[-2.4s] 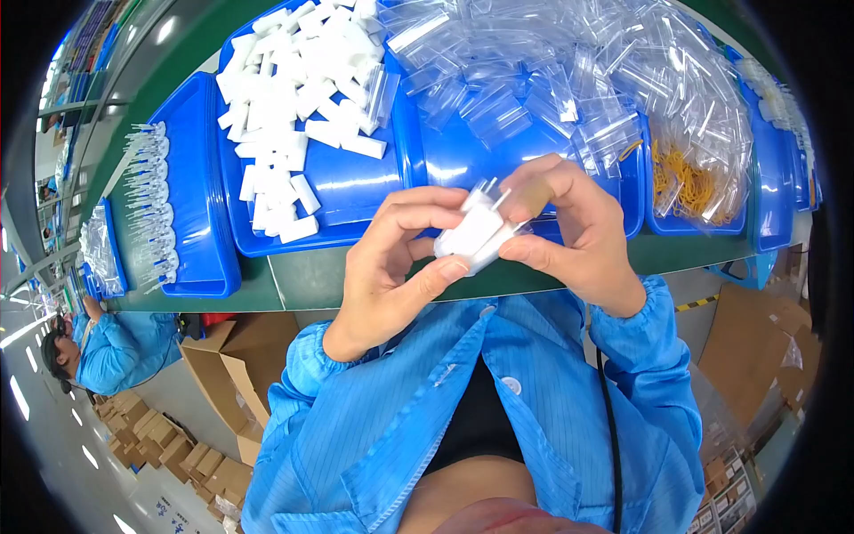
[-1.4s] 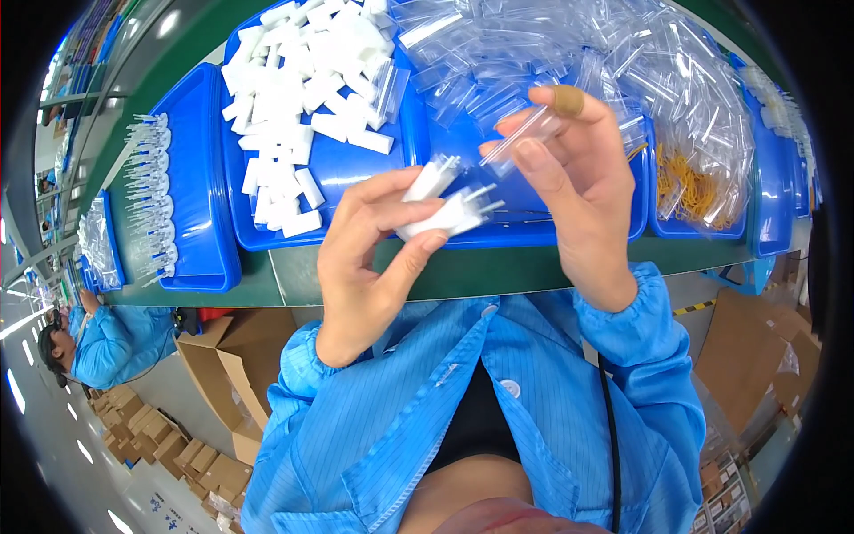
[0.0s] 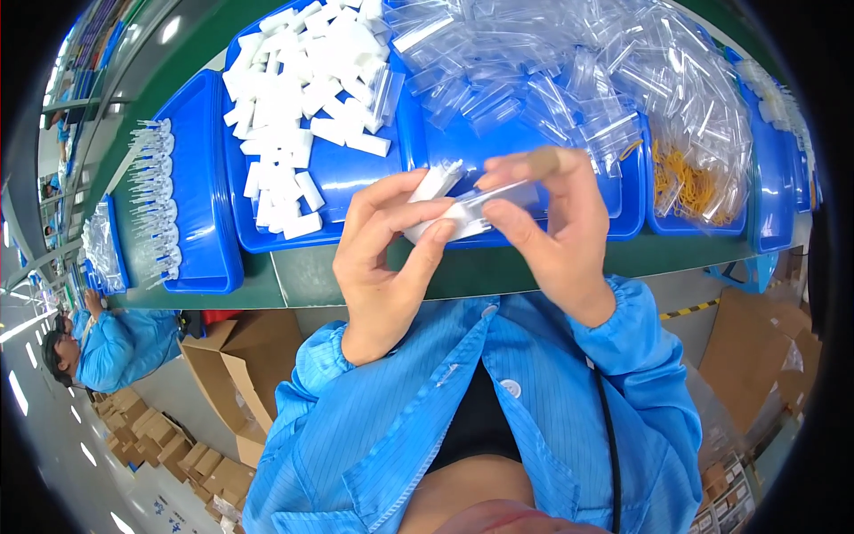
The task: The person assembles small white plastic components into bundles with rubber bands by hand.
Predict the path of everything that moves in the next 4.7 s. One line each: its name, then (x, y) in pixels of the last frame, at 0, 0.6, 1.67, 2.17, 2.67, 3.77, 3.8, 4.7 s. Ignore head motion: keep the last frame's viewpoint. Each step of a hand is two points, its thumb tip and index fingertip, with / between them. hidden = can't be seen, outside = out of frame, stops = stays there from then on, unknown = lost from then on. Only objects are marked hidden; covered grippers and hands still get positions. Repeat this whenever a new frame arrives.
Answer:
white foam bundle on pronged base: (443, 211) (469, 217) (481, 225) (484, 234) (417, 234) (526, 248) (527, 251) (512, 233)
yellow rubber band: hidden hidden hidden hidden hidden (517, 246) (511, 240) (612, 192)
left hand: (450, 228)/(441, 203) (444, 251)/(443, 215) (453, 251)/(436, 181) (474, 255)/(482, 196) (489, 243)/(453, 202) (547, 266)/(533, 235) (544, 278)/(533, 242) (550, 251)/(510, 135)
right hand: (489, 207)/(519, 167) (519, 179)/(524, 153) (494, 253)/(501, 162) (506, 259)/(500, 191) (664, 192)/(673, 179) (535, 264)/(531, 202) (529, 273)/(523, 202) (564, 290)/(576, 114)

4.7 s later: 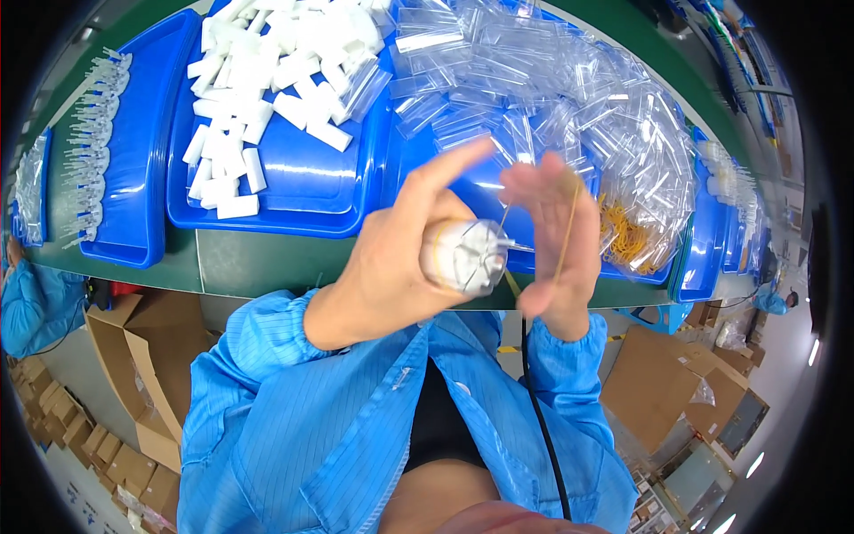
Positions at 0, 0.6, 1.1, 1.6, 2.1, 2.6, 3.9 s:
white foam bundle on pronged base: (463, 255) (485, 227) (470, 268) (467, 250) (483, 233) (463, 261) (476, 242)
yellow rubber band: (567, 234) (480, 221) (471, 276) (468, 245) (483, 233) (465, 248) (487, 241)
left hand: (492, 276)/(488, 163) (474, 278)/(454, 155) (450, 322)/(468, 193) (462, 305)/(441, 166) (466, 278)/(449, 175) (444, 298)/(463, 212) (471, 287)/(473, 211)
right hand: (511, 316)/(549, 157) (468, 252)/(496, 217) (473, 326)/(483, 227) (481, 299)/(488, 194) (482, 256)/(518, 168) (461, 304)/(486, 213) (504, 239)/(502, 178)

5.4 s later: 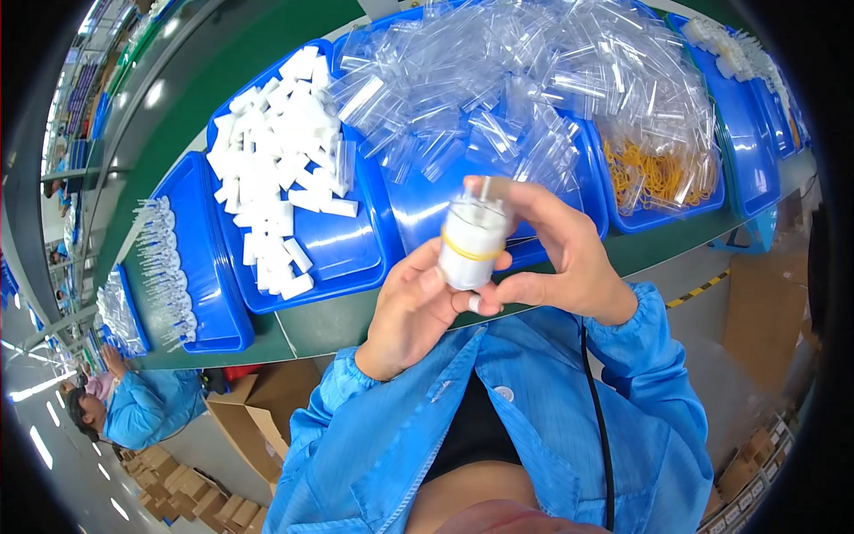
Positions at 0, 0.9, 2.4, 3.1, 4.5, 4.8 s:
white foam bundle on pronged base: (472, 243) (489, 255) (714, 61) hidden hidden hidden
clear pronged plastic base: hidden hidden hidden hidden (333, 302) (393, 306)
white foam block: hidden hidden hidden hidden (350, 225) (385, 218)
left hand: (433, 269)/(479, 229) (495, 298)/(452, 206) (414, 255)/(394, 213) (225, 228)/(221, 221) (335, 313)/(321, 303) (390, 318)/(387, 308)
right hand: (497, 306)/(478, 181) (490, 249)/(474, 191) (710, 55)/(727, 54) (583, 170)/(574, 148) (353, 211)/(336, 191) (386, 199)/(382, 184)

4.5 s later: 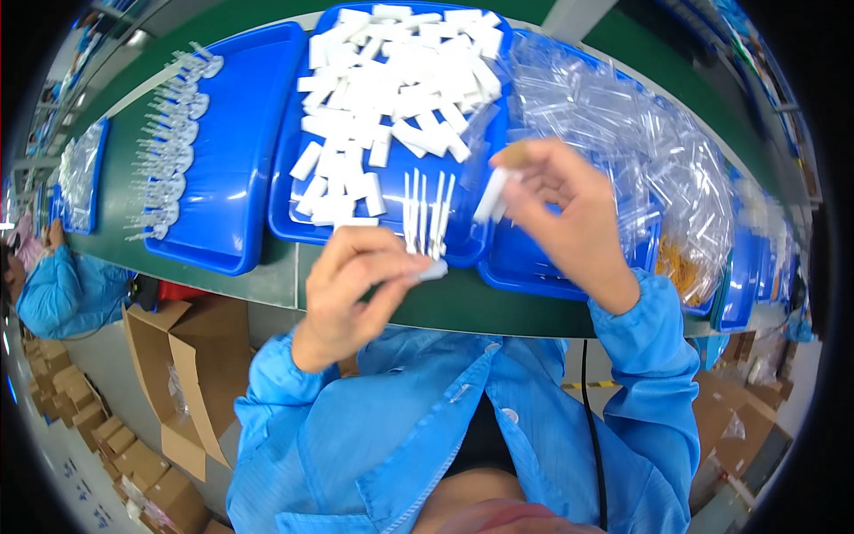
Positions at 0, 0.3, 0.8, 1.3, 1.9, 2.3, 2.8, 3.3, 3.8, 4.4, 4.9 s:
clear pronged plastic base: (426, 262) (480, 291) (456, 277) (397, 255) (442, 273) (431, 267) (386, 247) (403, 235) (410, 242) (445, 267) (432, 286)
white foam block: (495, 195) (527, 207) (475, 268) (411, 226) (462, 251) hidden hidden hidden hidden hidden hidden
white foam block: hidden hidden hidden (410, 136) (472, 169) (444, 243) (391, 216) hidden hidden hidden hidden
white foam block: hidden hidden hidden hidden hidden hidden hidden hidden (438, 155) (462, 199) (430, 263)
left hand: (410, 274)/(424, 257) (462, 302)/(483, 291) (450, 280)/(448, 275) (403, 259)/(395, 253) (439, 294)/(452, 283) (431, 279)/(444, 270) (393, 261)/(391, 248) (402, 265)/(407, 242) (406, 271)/(416, 246) (440, 292)/(457, 274) (430, 281)/(413, 276)
right hand: (506, 184)/(502, 156) (544, 192)/(535, 176) (495, 260)/(475, 236) (433, 143)/(417, 126) (487, 156)/(480, 128) (471, 232)/(458, 214) (437, 149)/(430, 128) (433, 165)/(414, 149) (450, 166)/(434, 143) (480, 182)/(473, 160) (446, 255)/(428, 238)

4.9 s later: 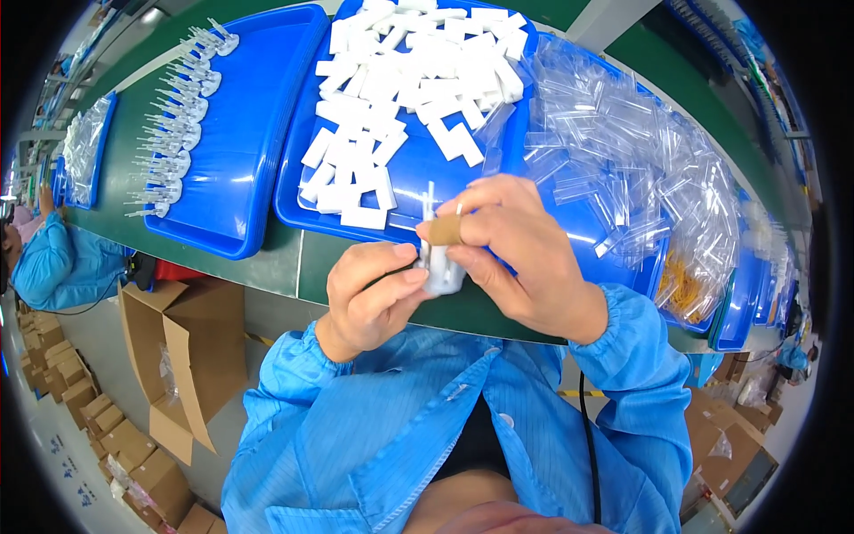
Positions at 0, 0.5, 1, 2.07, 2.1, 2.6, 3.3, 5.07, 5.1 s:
clear pronged plastic base: (440, 284) (406, 244) (419, 246) (452, 258) (450, 258) (431, 277) (412, 257) (427, 255) (429, 255)
white foam block: (442, 260) (413, 221) (422, 219) hidden hidden hidden hidden hidden hidden
white foam block: hidden (428, 140) (446, 166) (463, 226) (461, 226) (439, 247) (425, 228) hidden hidden
white foam block: hidden hidden hidden (462, 142) (462, 142) (462, 142) (420, 135) (457, 240) (461, 239)
left hand: (438, 278)/(423, 273) (407, 265)/(415, 246) (410, 272)/(428, 246) (442, 286)/(467, 263) (440, 285)/(464, 262) (431, 277)/(413, 255) (403, 273)/(414, 258) (447, 269)/(415, 229) (446, 265)/(416, 232)
right hand: (458, 254)/(442, 235) (442, 144)/(440, 135) (428, 204)/(437, 153) (489, 214)/(475, 197) (488, 215)/(473, 199) (455, 243)/(444, 216) (436, 140)/(426, 129) (495, 246)/(504, 198) (505, 240)/(523, 186)

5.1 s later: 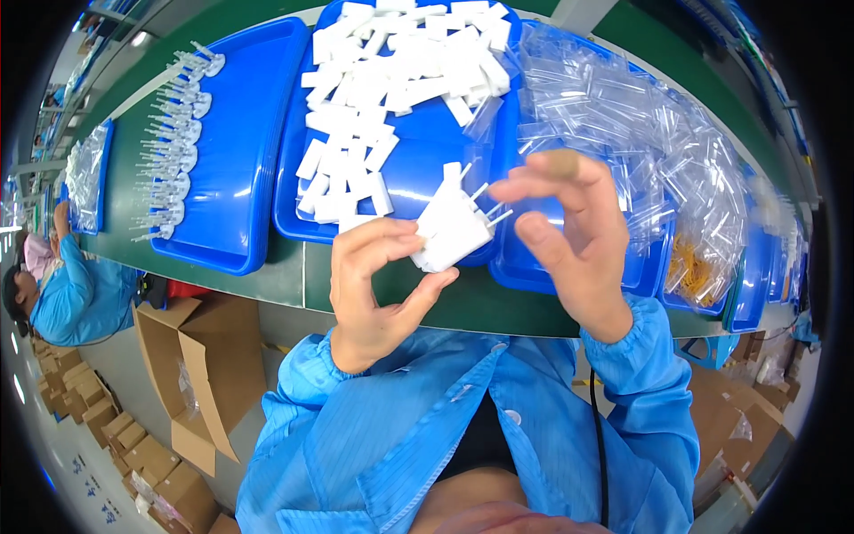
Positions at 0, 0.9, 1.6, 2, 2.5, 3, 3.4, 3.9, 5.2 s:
clear pronged plastic base: (428, 259) (390, 232) (379, 231) (422, 235) (481, 242) (505, 248) (500, 248) (500, 254) (511, 267)
white foam block: (460, 240) (431, 218) hidden hidden hidden hidden hidden hidden hidden
white foam block: (451, 176) (414, 176) stops
clear plastic sleeve: hidden hidden (440, 164) (555, 173) (568, 212) (578, 221) (576, 233) (568, 236) (549, 254)
left hand: (447, 267)/(412, 237) (412, 242)/(393, 208) (402, 248)/(404, 221) unknown
right hand: (502, 239)/(515, 183) (506, 180)/(507, 141) (461, 186)/(447, 151) (571, 176)/(583, 133) (567, 222)/(588, 178) (580, 229)/(604, 189) (569, 246)/(594, 204) (559, 251)/(581, 213) (560, 257)/(568, 225)

